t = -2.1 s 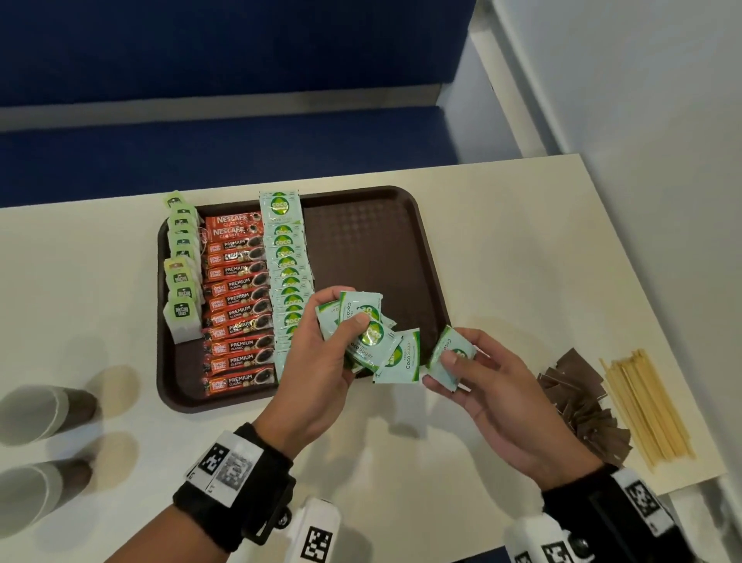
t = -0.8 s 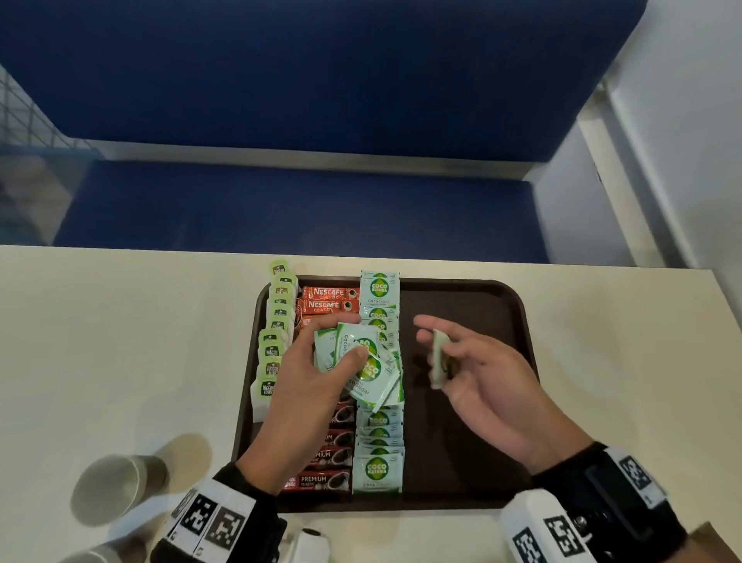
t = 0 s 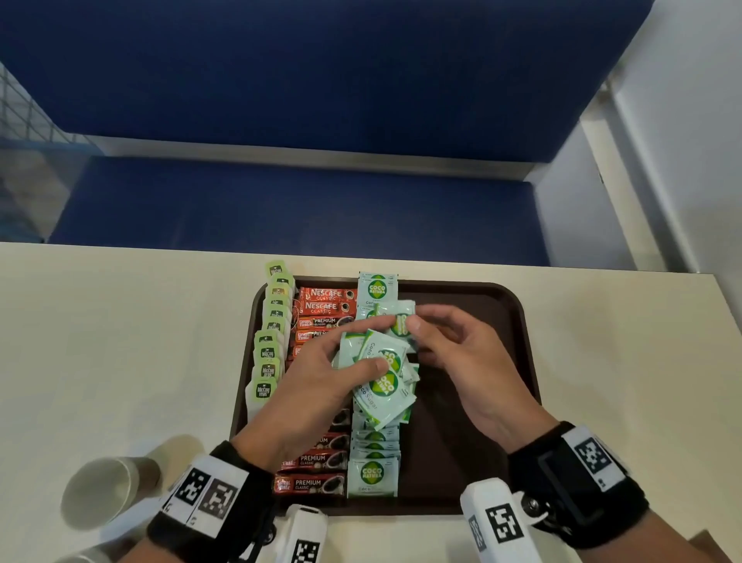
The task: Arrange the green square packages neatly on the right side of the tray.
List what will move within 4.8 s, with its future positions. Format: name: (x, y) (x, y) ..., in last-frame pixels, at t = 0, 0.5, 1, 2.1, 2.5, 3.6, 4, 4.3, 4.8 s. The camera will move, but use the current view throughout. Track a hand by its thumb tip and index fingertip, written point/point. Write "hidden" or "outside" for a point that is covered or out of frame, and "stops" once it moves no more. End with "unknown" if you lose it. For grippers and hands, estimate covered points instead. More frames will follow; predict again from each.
bunch of green square packets: (380, 374) (369, 374) (343, 363) (338, 368) (336, 367) (333, 352) (320, 354) stops
green square packet: (398, 320) (396, 326) (393, 293) (379, 301) (378, 302) (377, 300) hidden hidden hidden
green square packet: hidden hidden hidden hidden hidden (385, 326) (373, 311) stops
left hand: (386, 365)/(394, 321) (371, 365)/(377, 327) (346, 353)/(346, 326) (339, 359)/(338, 333) (338, 357)/(337, 332) (334, 339)/(320, 325) (321, 343)/(310, 330) (316, 341)/(305, 329) (319, 338)/(307, 325)
right hand: (414, 323)/(413, 312) (422, 318)/(408, 317) (414, 296)/(409, 303) (398, 302)/(400, 304) (396, 303)/(402, 300) (403, 332)/(400, 322) (389, 306)/(395, 293) stops

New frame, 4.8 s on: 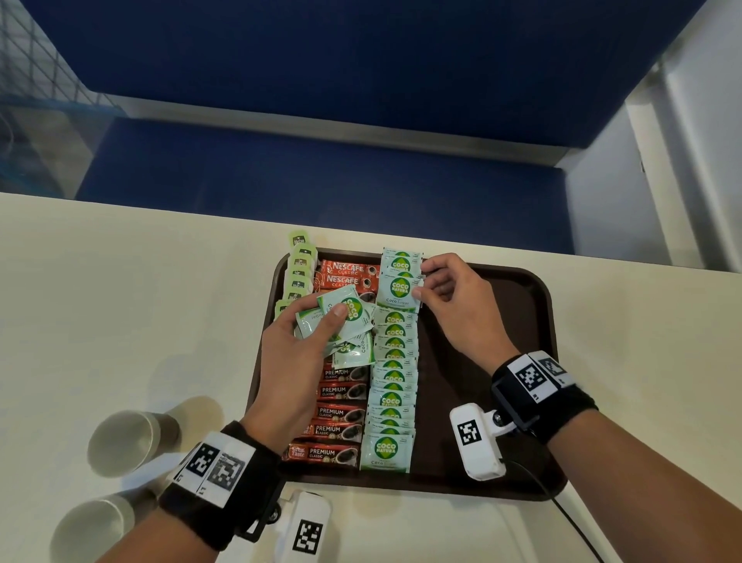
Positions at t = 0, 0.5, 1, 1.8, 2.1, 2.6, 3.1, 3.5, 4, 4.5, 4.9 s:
bunch of green square packets: (341, 323) (342, 322) (341, 323) (350, 323) (356, 338) (345, 332) (333, 333) (332, 333) (350, 338) (340, 340) (338, 340)
green square packet: hidden hidden hidden (365, 301) (387, 303) (410, 285) (399, 303) (398, 304) hidden hidden hidden
green square packet: hidden hidden hidden hidden hidden (364, 309) (353, 311) (350, 308) (384, 297) (399, 316) (399, 317)
left hand: (341, 310)/(329, 297) (342, 309)/(330, 296) (341, 310)/(328, 297) (370, 306)/(349, 290) (377, 318)/(362, 302) (359, 319)/(343, 304) (346, 322)/(331, 308) (342, 319)/(328, 306) (370, 315)/(356, 299) (351, 315)/(340, 303) (349, 315)/(337, 303)
right hand: (415, 289)/(423, 271) (415, 292)/(423, 273) (416, 288)/(426, 271) (379, 314)/(393, 292) (407, 307)/(405, 294) (435, 286)/(429, 284) (422, 293)/(416, 284) (418, 295)/(423, 281) (394, 305)/(396, 301) (421, 311)/(414, 308) (421, 307)/(412, 302)

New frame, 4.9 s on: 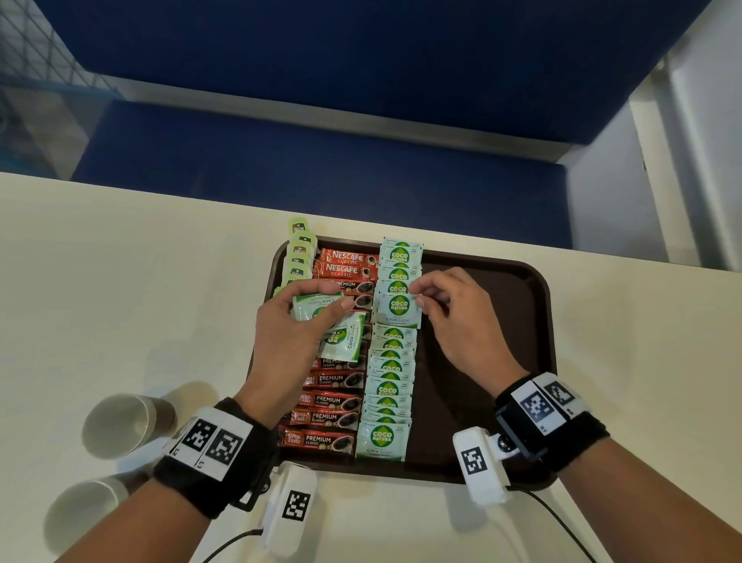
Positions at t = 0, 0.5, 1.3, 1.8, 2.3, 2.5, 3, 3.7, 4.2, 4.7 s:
bunch of green square packets: (336, 327) (340, 325) (360, 322) (355, 332) (355, 330) (353, 329) (363, 324) (359, 335) (334, 329) (334, 329)
green square packet: hidden hidden (406, 287) (397, 318) (398, 316) (399, 315) hidden hidden hidden hidden
green square packet: hidden hidden hidden hidden hidden hidden (378, 321) (404, 300) (400, 327) (395, 332)
left hand: (348, 303)/(336, 291) (354, 297)/(340, 285) (385, 296)/(383, 298) (380, 320)/(374, 320) (383, 319)/(375, 319) (377, 316)/(372, 321) (364, 291)/(392, 295) (388, 315)/(385, 315) (358, 301)/(357, 299) (360, 302)/(358, 301)
right hand: (420, 297)/(412, 292) (392, 297)/(403, 292) (416, 294)/(412, 288) (411, 323)/(419, 321) (414, 322)/(423, 318) (414, 322)/(425, 316) (383, 315)/(396, 302) (413, 315)/(405, 305) (424, 324)/(418, 319) (417, 329)/(411, 320)

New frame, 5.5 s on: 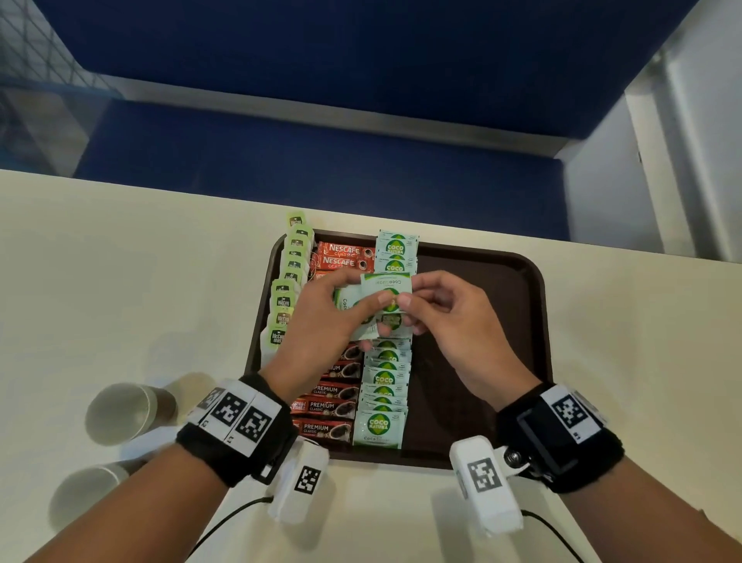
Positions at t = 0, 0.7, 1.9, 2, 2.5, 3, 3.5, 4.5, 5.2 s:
bunch of green square packets: (354, 311) (359, 325) (340, 332) (337, 329) (331, 330) (341, 327) (347, 325) (328, 327) hidden
green square packet: (387, 296) (401, 280) (395, 322) (395, 322) (389, 332) (389, 330) hidden hidden hidden
green square packet: hidden hidden hidden hidden hidden hidden (388, 311) (391, 342) (389, 343)
left hand: (387, 293)/(380, 279) (386, 298)/(388, 299) (370, 311)/(367, 317) (364, 309)/(363, 314) (360, 306)/(358, 312) (341, 306)/(359, 298) (380, 314)/(372, 299) (344, 312)/(351, 308) (335, 310)/(353, 297)
right hand: (403, 298)/(407, 286) (414, 292)/(413, 284) (421, 319)/(416, 325) (421, 319)/(416, 326) (411, 327)/(410, 333) (414, 317)/(424, 318) (412, 309)/(409, 301) (411, 341)/(406, 331) (409, 342)/(418, 324)

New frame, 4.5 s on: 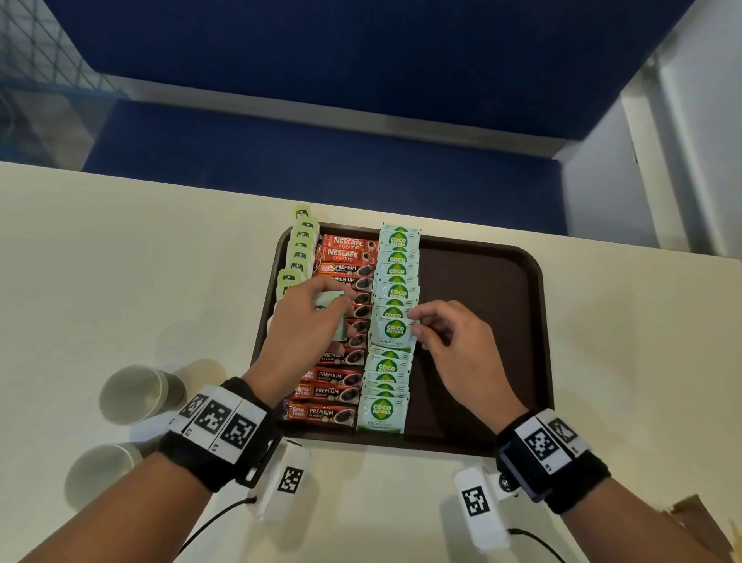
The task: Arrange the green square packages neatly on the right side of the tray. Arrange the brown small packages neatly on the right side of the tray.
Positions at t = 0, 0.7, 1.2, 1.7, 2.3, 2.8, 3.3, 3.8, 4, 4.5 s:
green square packet: hidden (338, 313) (356, 307) (400, 307) (392, 339) stops
left hand: (349, 299)/(356, 296) (340, 297)/(357, 285) (355, 286)/(358, 281) (385, 310)/(383, 301) (378, 335)/(371, 324) (377, 334)/(363, 320) (373, 330)/(360, 317) (566, 387)/(577, 374) (669, 460)/(684, 454) outside/(697, 507)
right hand: (414, 329)/(409, 319) (412, 330)/(420, 312) (433, 311)/(432, 307) (403, 320)/(399, 307) (412, 338)/(411, 334) (412, 336)/(416, 330) (418, 338)/(427, 330) (553, 419)/(547, 414) (666, 496)/(664, 488) outside

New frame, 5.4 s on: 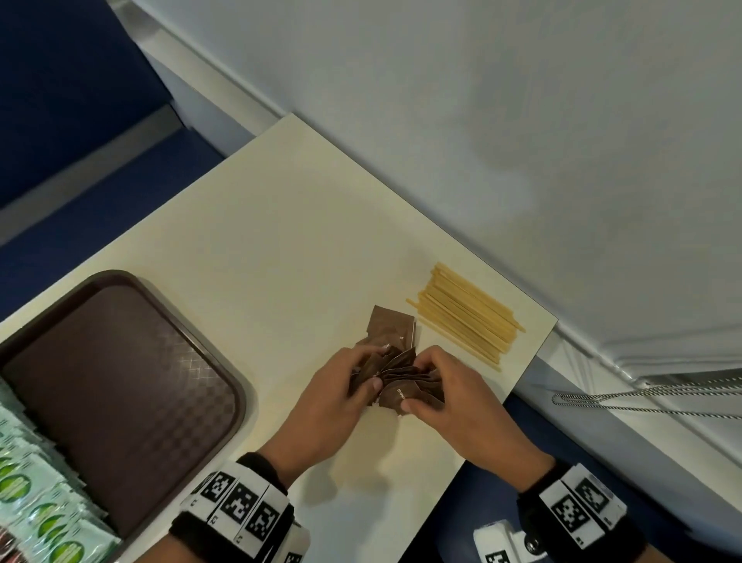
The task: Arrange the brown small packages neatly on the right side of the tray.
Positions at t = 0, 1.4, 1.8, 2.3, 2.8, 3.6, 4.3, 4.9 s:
bunch of brown sugar packets: (397, 371) (397, 335) (397, 353) (399, 420) (347, 397) (139, 370) (88, 419) (27, 446)
brown sugar packet: hidden hidden hidden hidden hidden hidden (9, 432) outside
left hand: (376, 378)/(388, 353) (357, 399)/(353, 361) (342, 394)/(347, 369) (348, 414)/(354, 415) (286, 398)/(312, 392) (23, 408)/(63, 384) outside outside
right hand: (403, 402)/(413, 375) (378, 336)/(382, 312) (382, 357)/(386, 332) (386, 435)/(392, 409) (306, 411)/(320, 378) (44, 425)/(77, 374) (4, 448)/(28, 428) outside

